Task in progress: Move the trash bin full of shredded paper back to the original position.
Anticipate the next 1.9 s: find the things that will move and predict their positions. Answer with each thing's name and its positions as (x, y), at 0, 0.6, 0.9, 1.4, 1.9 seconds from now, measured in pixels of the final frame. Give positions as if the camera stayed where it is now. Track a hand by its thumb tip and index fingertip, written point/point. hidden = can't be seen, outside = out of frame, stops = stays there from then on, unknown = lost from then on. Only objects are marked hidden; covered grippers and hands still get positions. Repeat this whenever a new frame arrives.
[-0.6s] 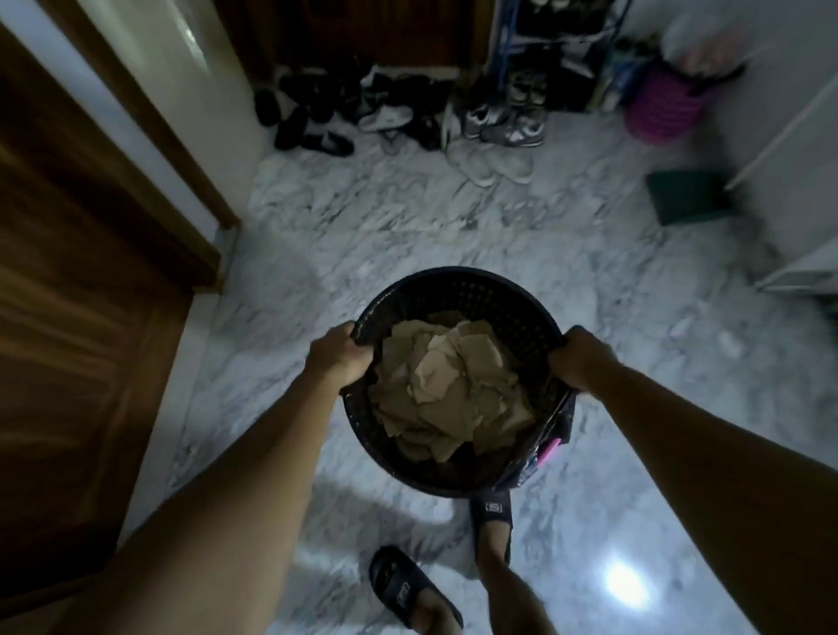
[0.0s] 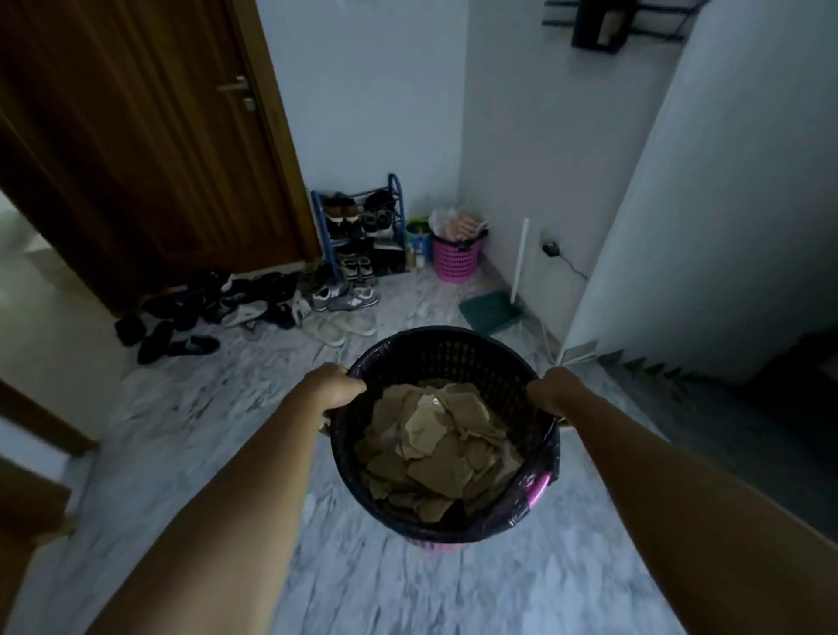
black-lined trash bin of torn paper: (443, 433) (536, 339) (539, 293) (536, 289) (526, 314)
left hand: (365, 384)/(351, 383) (483, 296)/(472, 302) (500, 257)/(492, 259) (508, 268)/(499, 268) (503, 300)/(495, 296)
right hand: (527, 389)/(545, 392) (605, 316)/(613, 327) (599, 286)/(603, 294) (571, 283)/(577, 297) (550, 314)/(560, 318)

